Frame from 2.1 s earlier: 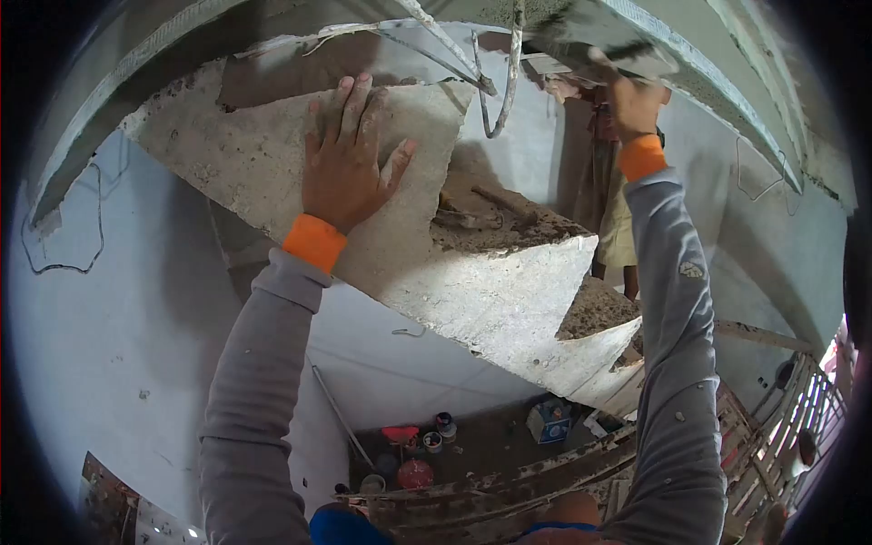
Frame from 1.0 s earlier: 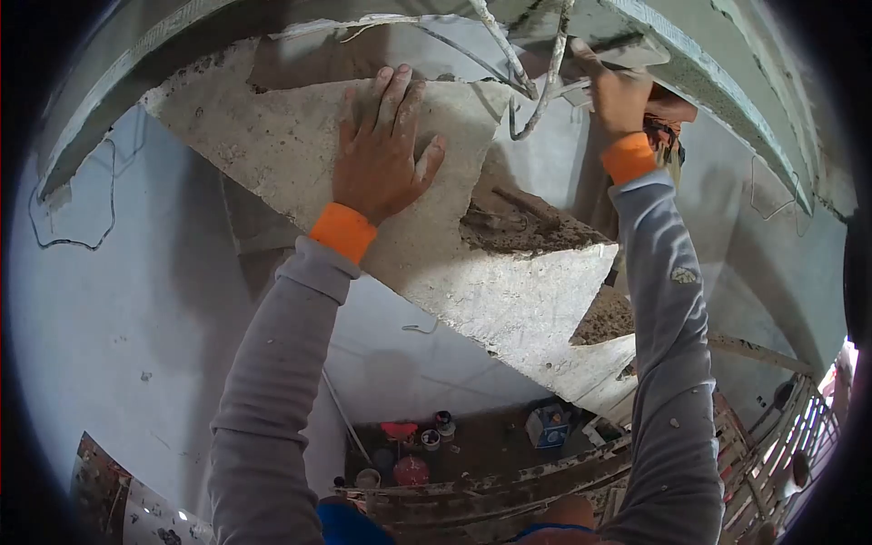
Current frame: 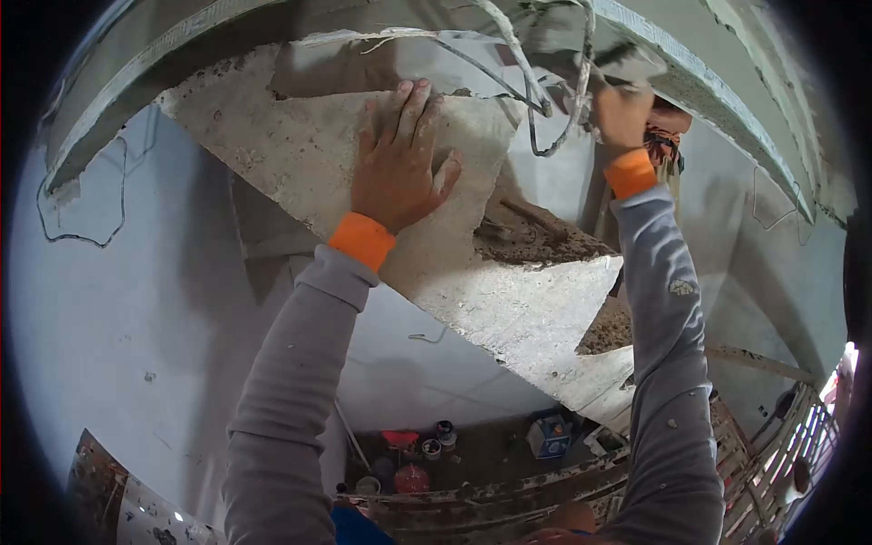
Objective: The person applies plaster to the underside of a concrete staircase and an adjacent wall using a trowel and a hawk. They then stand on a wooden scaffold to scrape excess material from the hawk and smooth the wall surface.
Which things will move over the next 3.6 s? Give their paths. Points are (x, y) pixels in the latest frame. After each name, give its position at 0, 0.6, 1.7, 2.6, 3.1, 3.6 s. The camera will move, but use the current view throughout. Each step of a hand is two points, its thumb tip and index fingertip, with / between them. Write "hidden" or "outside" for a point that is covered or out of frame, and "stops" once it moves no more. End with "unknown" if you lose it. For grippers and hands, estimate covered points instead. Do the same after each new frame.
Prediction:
flat rectangular plastering trowel: (606, 57) (584, 45) (676, 101) (605, 98) (510, 444) (483, 472)
left hand: (451, 153)/(437, 99) (444, 150)/(421, 92) (436, 148)/(411, 85) unknown
right hand: (585, 60)/(588, 58) (555, 50)/(565, 56) (669, 104)/(681, 101) (579, 122)/(588, 107) (501, 455)/(498, 441) (488, 485)/(489, 480)

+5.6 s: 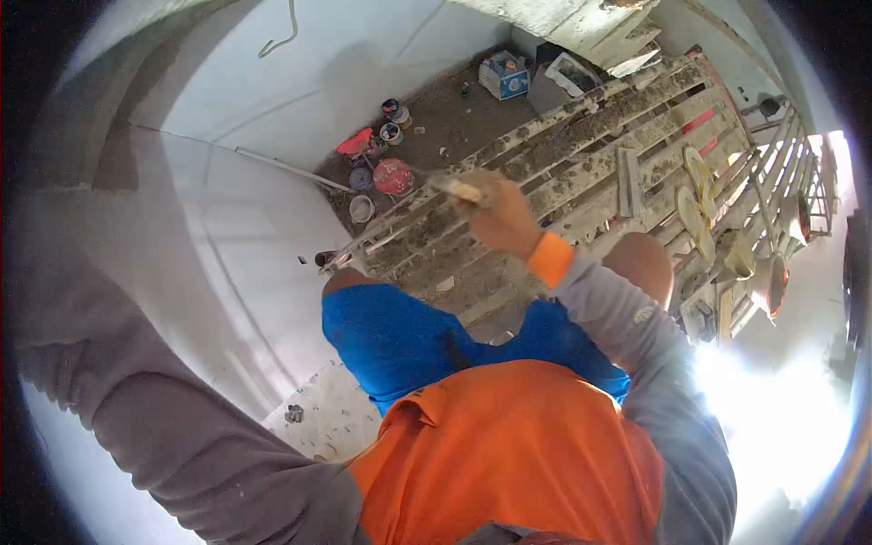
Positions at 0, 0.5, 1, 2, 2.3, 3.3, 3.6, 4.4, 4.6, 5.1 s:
flat rectangular plastering trowel: hidden (541, 127) (560, 71) (411, 146) (404, 151) (394, 140) (398, 101) hidden hidden hidden

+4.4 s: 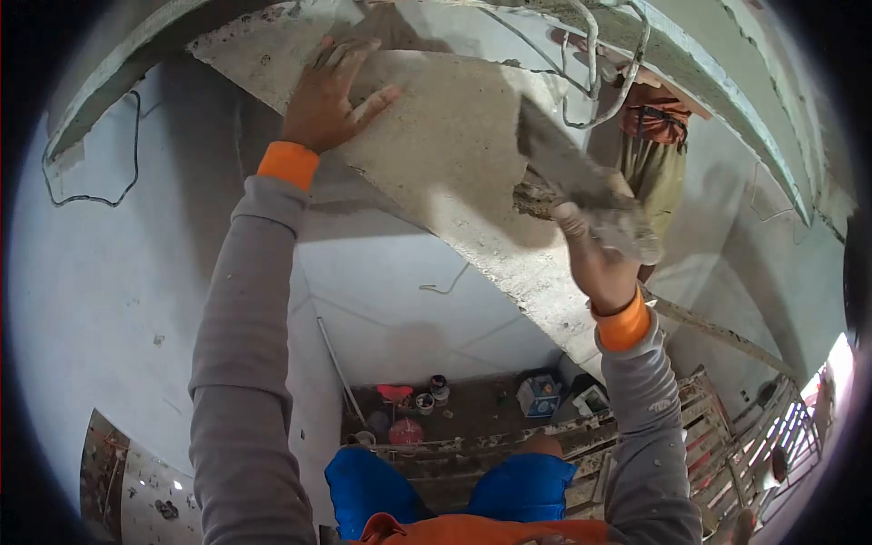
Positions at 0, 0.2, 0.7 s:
flat rectangular plastering trowel: (586, 184) (658, 161) (752, 82)
left hand: (394, 93)/(377, 45) (389, 72)/(367, 41) outside
right hand: (558, 208)/(575, 184) (643, 182)/(647, 181) (729, 112)/(729, 126)

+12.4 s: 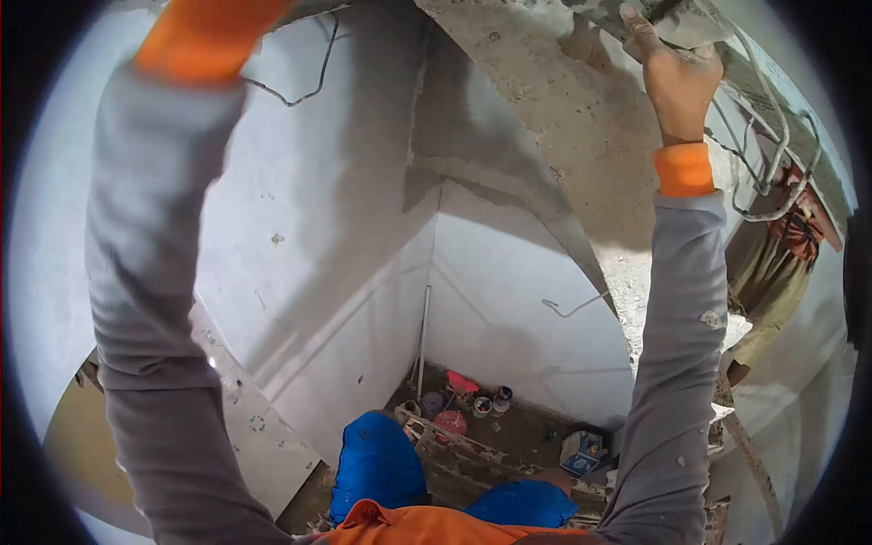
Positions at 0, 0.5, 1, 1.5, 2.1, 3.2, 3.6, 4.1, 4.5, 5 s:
flat rectangular plastering trowel: (661, 19) (622, 18) (627, 11) outside outside (658, 33) outside outside outside (645, 17)
left hand: outside (177, 222)/(155, 184) (135, 214)/(119, 175) unknown
right hand: (627, 10)/(638, 1) (622, 21)/(642, 15) (598, 0)/outside outside/(610, 10) outside/(593, 13) (637, 38)/(659, 38) outside outside outside (635, 20)/(660, 17)

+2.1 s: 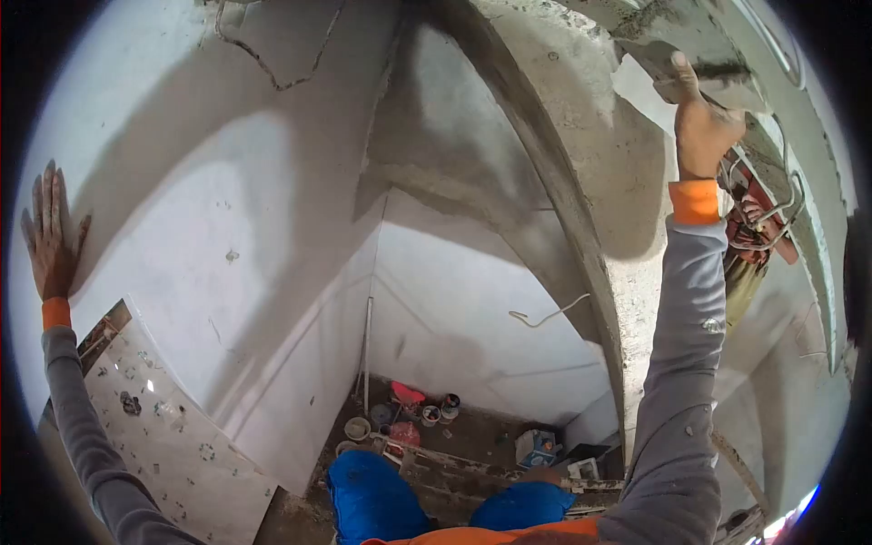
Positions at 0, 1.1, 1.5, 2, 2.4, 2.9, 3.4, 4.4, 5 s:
flat rectangular plastering trowel: (695, 61) (731, 116) (648, 14) outside outside (713, 90) (636, 40) (674, 214) (658, 232)
right hand: (677, 52)/(684, 79) (715, 114)/(728, 117) (617, 0)/(640, 28) outside outside (706, 91)/(723, 94) (606, 1)/outside (684, 208)/(690, 201) (698, 192)/(697, 189)

